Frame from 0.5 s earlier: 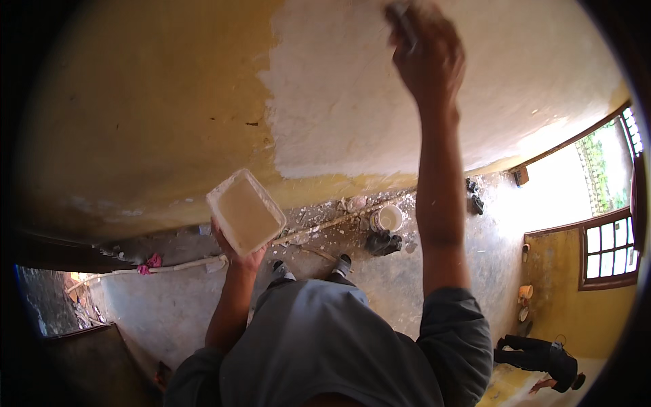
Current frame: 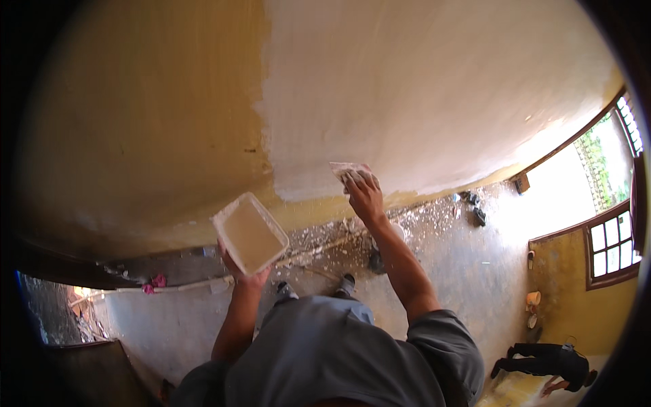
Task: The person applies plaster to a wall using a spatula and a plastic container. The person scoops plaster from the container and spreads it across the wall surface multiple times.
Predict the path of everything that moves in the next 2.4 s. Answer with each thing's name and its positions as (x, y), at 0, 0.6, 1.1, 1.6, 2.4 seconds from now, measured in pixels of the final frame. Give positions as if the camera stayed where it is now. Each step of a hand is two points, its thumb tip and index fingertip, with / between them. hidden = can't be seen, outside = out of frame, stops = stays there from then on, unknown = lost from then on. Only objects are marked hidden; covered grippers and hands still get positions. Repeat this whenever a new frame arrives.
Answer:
flat plastering spatula: (350, 174) (430, 97) (347, 78) (338, 117) (328, 163)
right hand: (348, 188)/(344, 174) (428, 106)/(434, 97) (355, 93)/(345, 79) outside (331, 167)/(337, 159)

